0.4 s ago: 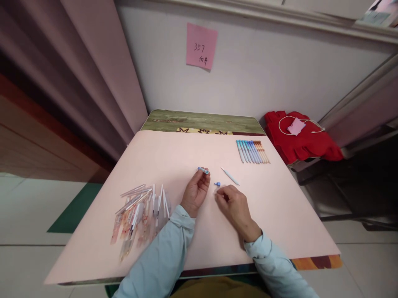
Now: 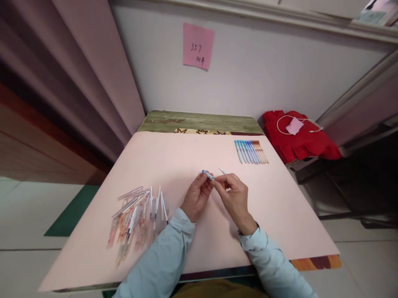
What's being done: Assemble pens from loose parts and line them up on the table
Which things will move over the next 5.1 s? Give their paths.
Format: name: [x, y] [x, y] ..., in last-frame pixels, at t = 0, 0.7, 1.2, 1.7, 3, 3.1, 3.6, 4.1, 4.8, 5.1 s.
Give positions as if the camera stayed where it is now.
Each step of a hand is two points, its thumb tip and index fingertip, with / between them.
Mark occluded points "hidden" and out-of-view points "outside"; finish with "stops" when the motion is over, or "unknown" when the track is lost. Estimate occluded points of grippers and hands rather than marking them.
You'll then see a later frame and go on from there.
blue pen upper barrel: [208, 175] [208, 175] [199, 171] [201, 172] [204, 172] stops
light blue pen lower barrel with refill: [223, 171] [223, 171] [227, 177] [221, 187] [221, 188] [222, 188] [226, 187] [221, 183] stops
left hand: [206, 175]/[206, 173] [206, 174]/[206, 173] [198, 171]/[197, 170] [200, 172]/[199, 171] [208, 174]/[208, 174] [209, 174]/[210, 174] [210, 176]/[211, 175] stops
right hand: [216, 181]/[216, 182] [215, 181]/[217, 181] [231, 179]/[231, 179] [225, 187]/[222, 185] [219, 187]/[219, 186] [219, 187]/[219, 187] [221, 186]/[220, 186] [223, 183]/[218, 190] [218, 189]/[219, 187] [222, 184]/[218, 191]

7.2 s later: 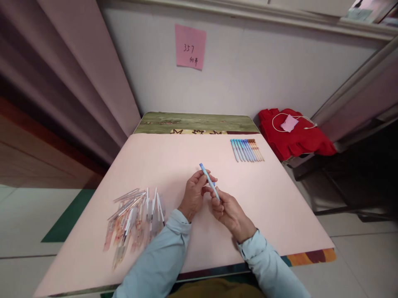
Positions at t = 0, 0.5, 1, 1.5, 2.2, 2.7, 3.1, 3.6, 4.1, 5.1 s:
blue pen upper barrel: [204, 170] [202, 169] [202, 170] [203, 170] [194, 169] [197, 171] [210, 174] [204, 176] [192, 171] [201, 182]
light blue pen lower barrel with refill: [215, 192] [211, 185] [211, 185] [215, 191] [212, 189] [209, 195] stops
left hand: [207, 175]/[210, 173] [206, 175]/[207, 172] [206, 174]/[207, 172] [205, 174]/[207, 171] [197, 171]/[198, 168] [199, 173]/[196, 164] [214, 180]/[209, 167] [205, 176]/[204, 172] [192, 171]/[191, 168] [201, 178]/[199, 179]
right hand: [213, 186]/[212, 195] [213, 189]/[213, 193] [214, 189]/[213, 193] [216, 187]/[212, 191] [215, 191]/[213, 195] [213, 191]/[210, 185] [215, 184]/[213, 184] [213, 181]/[210, 184] [223, 184]/[219, 182] [205, 180]/[205, 183]

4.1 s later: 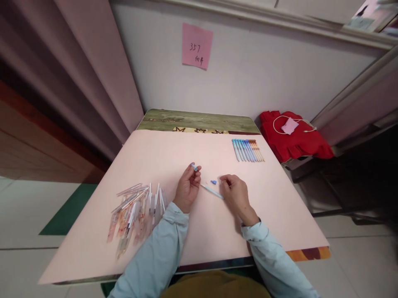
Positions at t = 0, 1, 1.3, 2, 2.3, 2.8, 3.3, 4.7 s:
blue pen upper barrel: [195, 167] [204, 178] [205, 176] [205, 175] [194, 172] [207, 174] [197, 174] [198, 177]
left hand: [195, 168]/[194, 165] [204, 174]/[203, 175] [205, 172]/[202, 174] [206, 172]/[203, 174] [194, 172]/[193, 171] [212, 182]/[208, 169] [195, 172]/[193, 173] [198, 176]/[196, 176]
right hand: [224, 182]/[220, 180] [208, 176]/[208, 180] [208, 174]/[207, 177] [208, 174]/[207, 174] [225, 171]/[225, 174] [212, 178]/[207, 183] [222, 185]/[223, 187] [218, 179]/[220, 178]

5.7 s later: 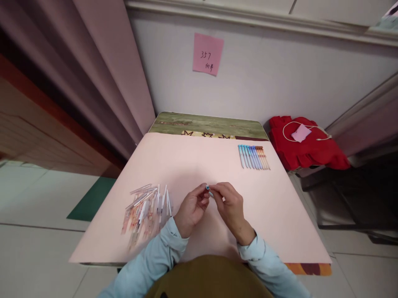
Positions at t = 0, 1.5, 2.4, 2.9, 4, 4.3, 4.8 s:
left hand: [207, 184]/[205, 186] [210, 184]/[203, 176] [207, 186]/[206, 185] [202, 184]/[202, 182] [206, 188]/[206, 187] [207, 189]/[206, 188] [202, 188]/[201, 187]
right hand: [213, 190]/[209, 188] [222, 186]/[220, 191] [228, 186]/[229, 178] [229, 191]/[230, 188] [213, 194]/[211, 193] [213, 194]/[209, 194] [220, 195]/[220, 193]

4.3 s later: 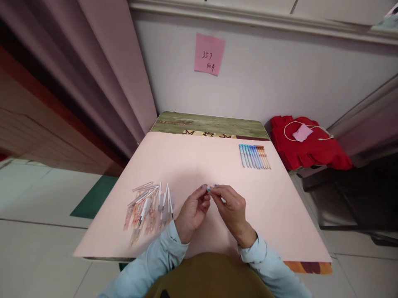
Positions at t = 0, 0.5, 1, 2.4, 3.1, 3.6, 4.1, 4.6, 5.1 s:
blue pen upper barrel: [208, 189] [203, 187] [205, 190] [195, 182] [199, 183] [202, 181] [200, 180] [202, 181] [205, 187]
light blue pen lower barrel with refill: [217, 196] [217, 196] hidden [214, 197] [213, 197] [216, 203] [214, 201] [212, 206] [212, 205]
left hand: [208, 187]/[206, 186] [202, 186]/[201, 185] [204, 187]/[203, 187] [202, 185]/[199, 184] [206, 187]/[205, 187] [208, 186]/[208, 185] [206, 185]/[205, 184] [207, 187]/[207, 184] [210, 193]/[211, 198]
right hand: [214, 192]/[209, 192] [221, 193]/[221, 191] [214, 199]/[208, 189] [218, 201]/[216, 197] [216, 201]/[215, 201] [217, 195]/[211, 204] [217, 196]/[209, 207] [214, 202]/[209, 211] [211, 210]/[213, 213]

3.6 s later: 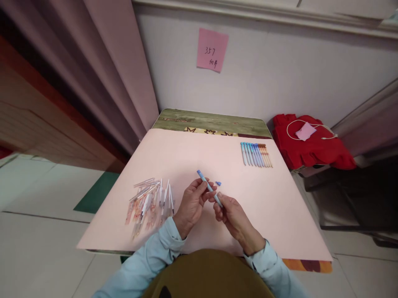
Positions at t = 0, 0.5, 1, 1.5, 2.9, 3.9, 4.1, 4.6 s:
blue pen upper barrel: [203, 177] [201, 176] [203, 177] [206, 184] [216, 202] [209, 193] [210, 194] [212, 197]
light blue pen lower barrel with refill: [216, 199] [214, 197] [213, 202] [212, 201] [201, 213] [213, 219] [215, 215] [215, 213]
small blue pen end cap: [218, 183] [218, 183] [218, 183] [218, 183] [229, 199] [208, 184] [209, 186] [210, 189]
left hand: [208, 182]/[209, 181] [206, 181]/[206, 180] [208, 183]/[208, 181] [211, 189]/[212, 194] [210, 213]/[210, 208] [213, 207]/[213, 200] [216, 207]/[214, 203] [207, 193]/[209, 183]
right hand: [218, 192]/[211, 200] [218, 192]/[209, 204] [215, 198]/[210, 207] [211, 206]/[214, 210] [230, 202]/[225, 193] [221, 216]/[221, 214] [215, 224]/[216, 219] [217, 224]/[218, 226]

